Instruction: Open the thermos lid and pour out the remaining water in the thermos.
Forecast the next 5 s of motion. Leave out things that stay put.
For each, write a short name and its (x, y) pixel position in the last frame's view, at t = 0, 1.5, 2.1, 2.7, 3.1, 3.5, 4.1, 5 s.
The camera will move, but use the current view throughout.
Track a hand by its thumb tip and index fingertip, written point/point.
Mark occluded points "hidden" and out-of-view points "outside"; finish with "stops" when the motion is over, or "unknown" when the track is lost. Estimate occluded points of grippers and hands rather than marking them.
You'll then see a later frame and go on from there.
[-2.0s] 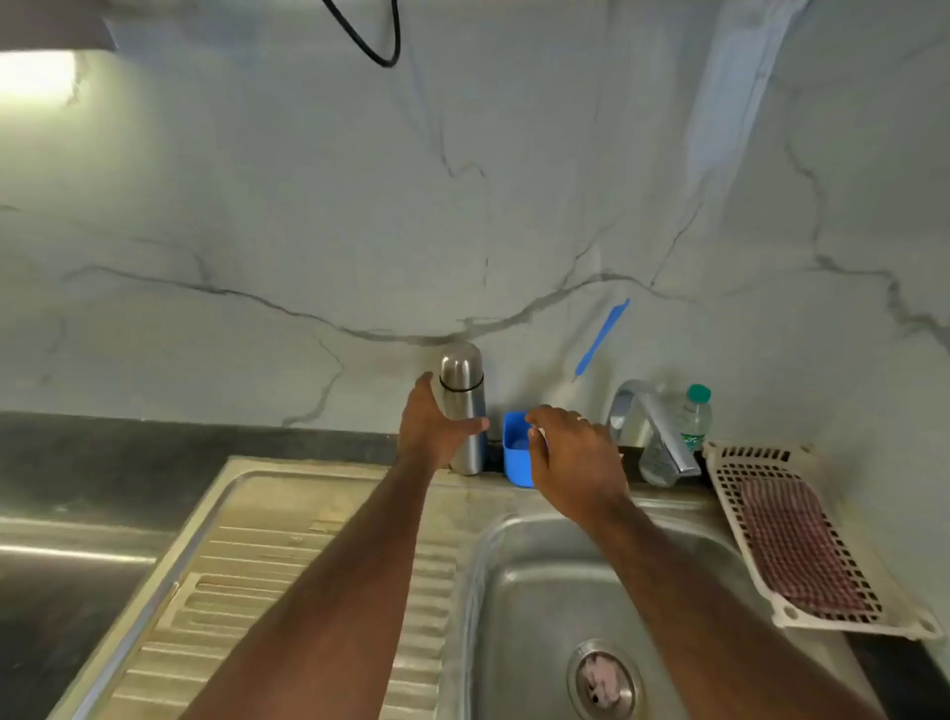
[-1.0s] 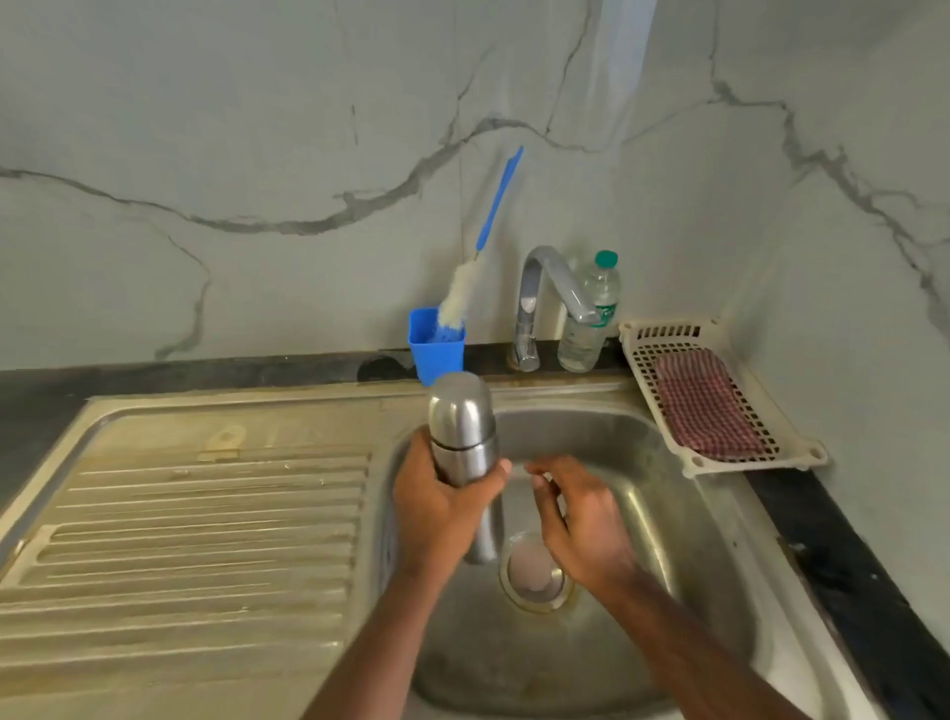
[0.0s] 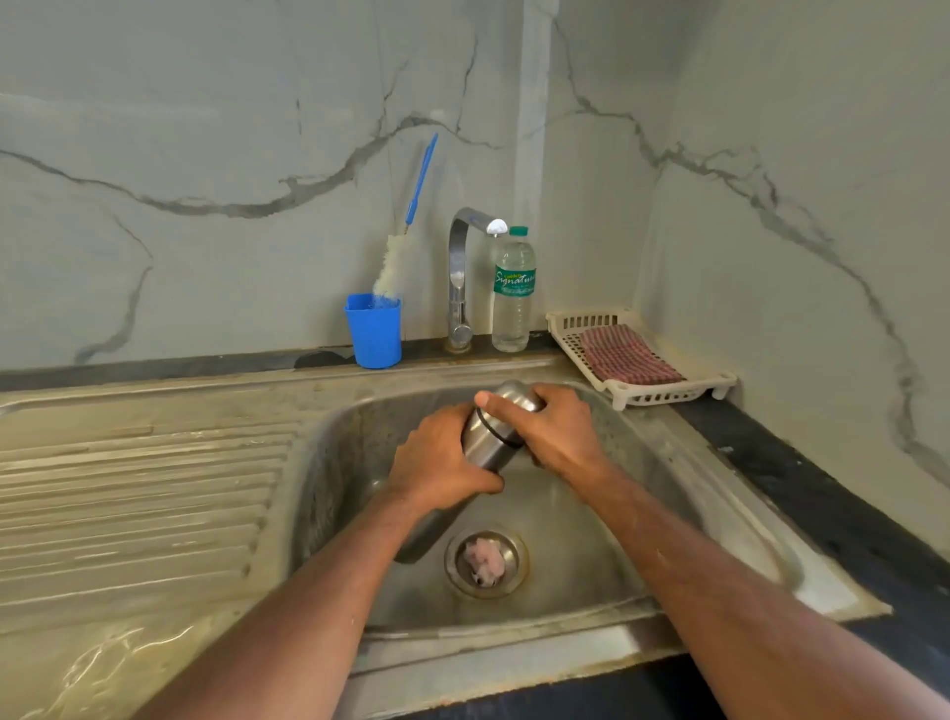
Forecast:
steel thermos body: (450, 494) (441, 494) (440, 499) (457, 497) (543, 467) (532, 478) (496, 456) (467, 507)
steel thermos cup lid: (512, 408) (496, 408) (503, 414) (536, 381) (704, 390) (697, 406) stops
black thermos stopper: hidden hidden hidden (506, 400) (562, 362) (566, 380) (536, 422) (535, 421)
left hand: (508, 484)/(490, 417) (491, 480)/(476, 419) (497, 486)/(483, 421) (511, 483)/(492, 429) (593, 450)/(557, 404) (583, 465)/(551, 409) (511, 485)/(497, 428) (522, 506)/(506, 444)
right hand: (480, 395)/(504, 408) (488, 400)/(516, 358) (491, 411)/(520, 372) (547, 400)/(557, 356) (681, 396)/(742, 358) (678, 418)/(727, 369) (521, 387)/(540, 421) (508, 423)/(525, 392)

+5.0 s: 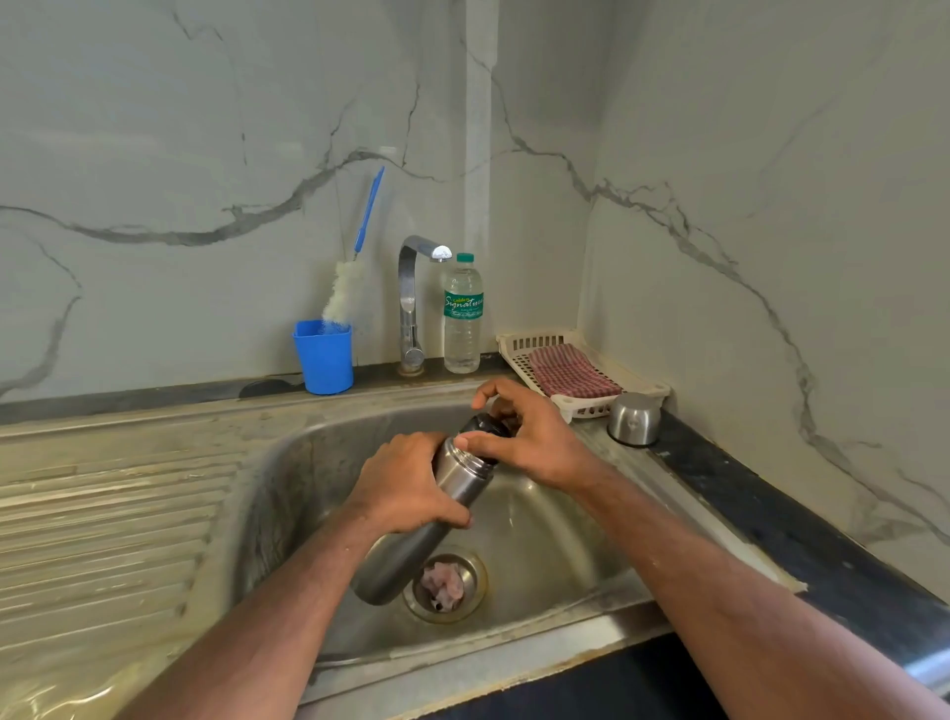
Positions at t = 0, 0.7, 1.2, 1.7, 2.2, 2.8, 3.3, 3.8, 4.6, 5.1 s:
steel thermos body: (420, 527) (404, 533) (402, 533) (405, 535) (405, 534) (433, 524) (472, 520) (447, 515) (413, 471) (403, 463)
black thermos stopper: (484, 435) (466, 442) (463, 443) (466, 443) (466, 438) (525, 403) (673, 428) (666, 427) (672, 440) (672, 440)
left hand: (475, 521)/(458, 461) (458, 525)/(443, 465) (456, 523)/(440, 462) (457, 526)/(440, 465) (459, 522)/(441, 460) (482, 518)/(462, 458) (521, 514)/(494, 454) (498, 510)/(470, 449) (440, 497)/(418, 434) (441, 491)/(437, 434)
right hand: (457, 438)/(473, 407) (477, 462)/(478, 409) (482, 454)/(480, 394) (460, 445)/(472, 397) (475, 466)/(473, 408) (522, 424)/(537, 387) (661, 444)/(700, 406) (653, 432)/(691, 397) (574, 464)/(572, 463) (568, 474)/(568, 471)

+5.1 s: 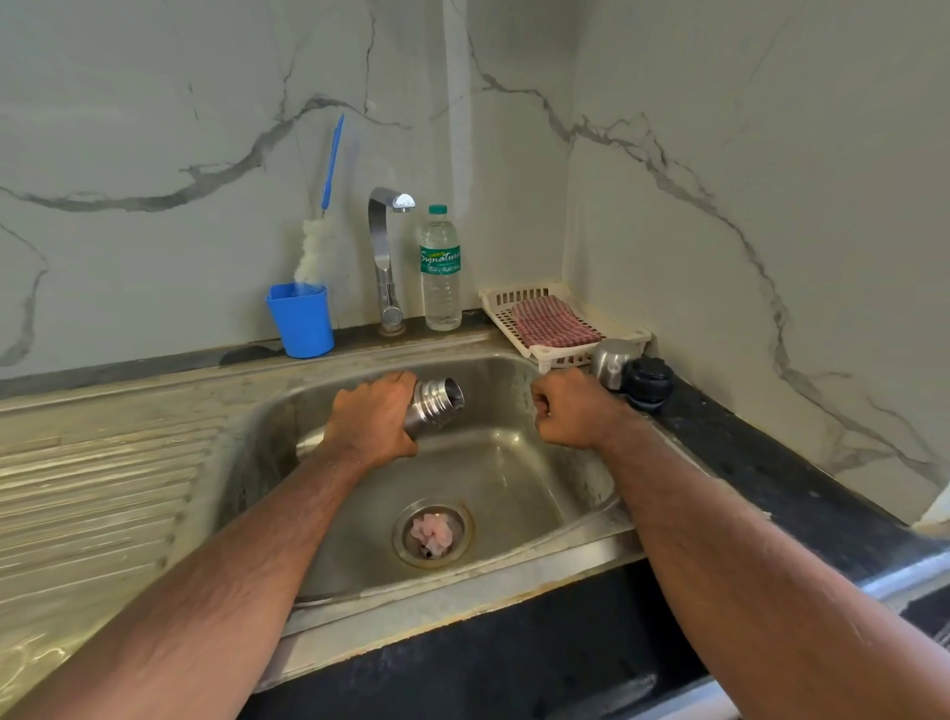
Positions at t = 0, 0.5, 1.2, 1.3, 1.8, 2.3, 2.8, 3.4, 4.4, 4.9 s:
steel thermos body: (382, 420) (361, 424) (350, 421) (350, 422) (354, 418) (356, 417) (356, 416) (358, 415) (361, 410) (366, 395)
left hand: (420, 445)/(414, 390) (401, 450)/(399, 391) (388, 445)/(394, 388) (389, 445)/(395, 389) (392, 444)/(399, 388) (391, 443)/(400, 387) (392, 443)/(402, 386) (394, 442)/(405, 387) (398, 435)/(412, 383) (396, 432)/(420, 373)

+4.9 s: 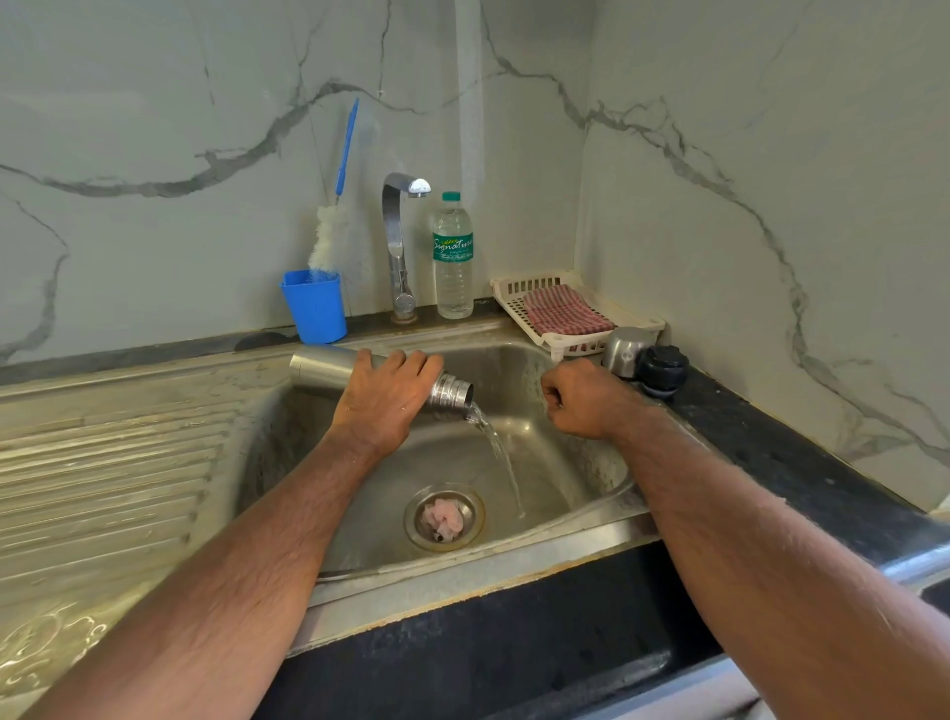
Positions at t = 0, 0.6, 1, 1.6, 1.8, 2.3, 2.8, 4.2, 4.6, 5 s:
steel thermos body: (380, 380) (385, 366) (387, 369) (384, 360) (384, 358) (384, 355) (388, 349) (398, 359) (424, 367) (423, 399)
left hand: (409, 417)/(434, 359) (402, 416)/(436, 359) (400, 420)/(435, 360) (394, 413)/(430, 355) (394, 413)/(431, 350) (395, 407)/(435, 352) (398, 400)/(444, 348) (417, 405)/(446, 335) (450, 396)/(420, 325) (452, 383)/(413, 334)

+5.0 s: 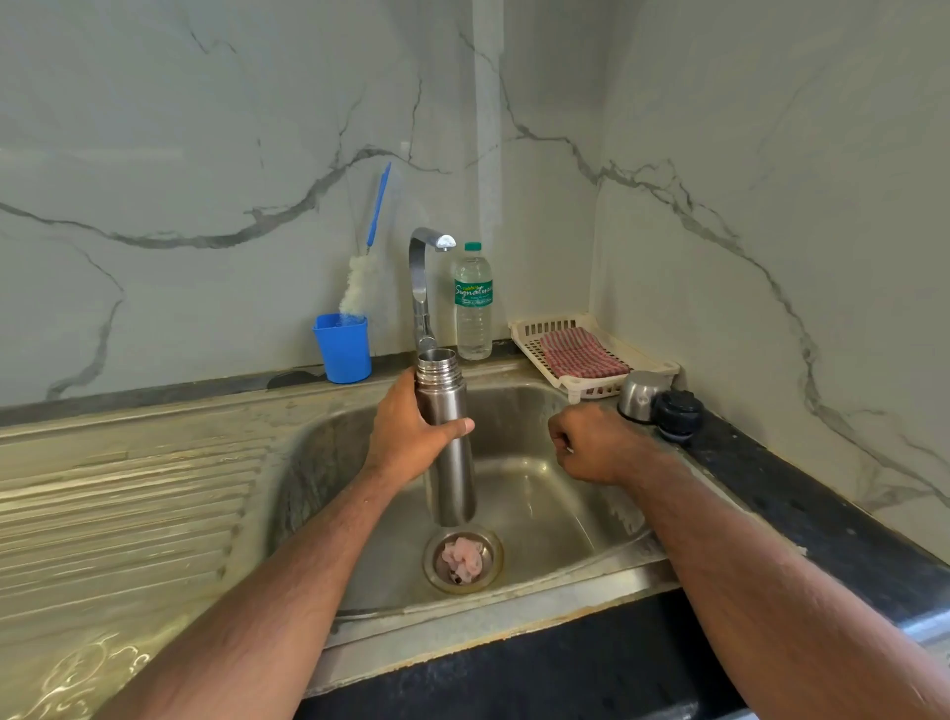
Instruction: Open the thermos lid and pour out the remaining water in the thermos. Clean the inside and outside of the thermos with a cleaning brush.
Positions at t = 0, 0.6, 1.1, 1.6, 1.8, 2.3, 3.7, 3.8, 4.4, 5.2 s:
steel thermos body: (445, 439) (451, 437) (450, 438) (430, 431) (397, 423) (330, 398) (337, 403) (339, 402) (367, 413) (226, 371)
blue and white bottle brush: (365, 257) (365, 257) (365, 257) (365, 257) (365, 257) (365, 257) (373, 212) (382, 202) (472, 271) (492, 343)
left hand: (473, 425)/(437, 377) (466, 397)/(433, 370) (467, 399)/(434, 372) (446, 391)/(413, 369) (413, 383)/(382, 360) (354, 351)/(317, 327) (351, 365)/(318, 340) (353, 366)/(320, 340) (406, 405)/(372, 352) (289, 393)/(295, 325)
right hand: (570, 453)/(565, 455) (549, 450)/(547, 449) (539, 445)/(538, 447) (519, 420)/(517, 425) (489, 407)/(481, 408) (389, 287)/(376, 289) (412, 167)/(399, 167) (424, 162)/(409, 157) (549, 257)/(531, 257) (557, 352)/(543, 340)

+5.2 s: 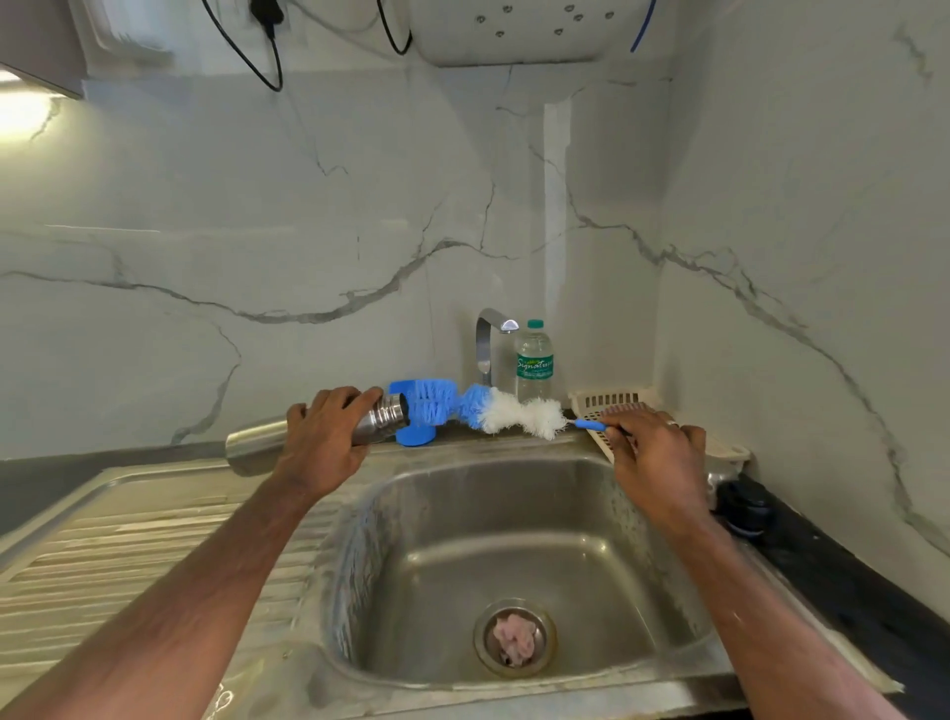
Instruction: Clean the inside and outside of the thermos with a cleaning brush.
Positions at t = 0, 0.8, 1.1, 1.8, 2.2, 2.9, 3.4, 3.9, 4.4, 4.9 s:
steel thermos body: (315, 434) (368, 430) (376, 444) (428, 456) (436, 458) (418, 456) (413, 453) (412, 463) (417, 463) (402, 463)
blue and white bottle brush: (549, 420) (516, 449) (523, 461) (527, 484) (539, 473) (513, 477) (512, 489) (508, 483) (513, 474) (517, 469)
left hand: (364, 455)/(374, 395) (398, 474)/(430, 420) (406, 495)/(441, 429) (451, 496)/(493, 454) (423, 509)/(437, 432) (395, 496)/(413, 433) (387, 474)/(409, 426) (386, 491)/(400, 436) (391, 497)/(404, 439) (386, 500)/(395, 439)
right hand: (614, 433)/(599, 420) (566, 449)/(553, 443) (571, 466)/(557, 471) (547, 491)/(529, 502) (557, 473)/(546, 486) (530, 473)/(546, 498) (525, 487)/(522, 505) (524, 485)/(518, 478) (534, 480)/(537, 486) (552, 476)/(548, 464)

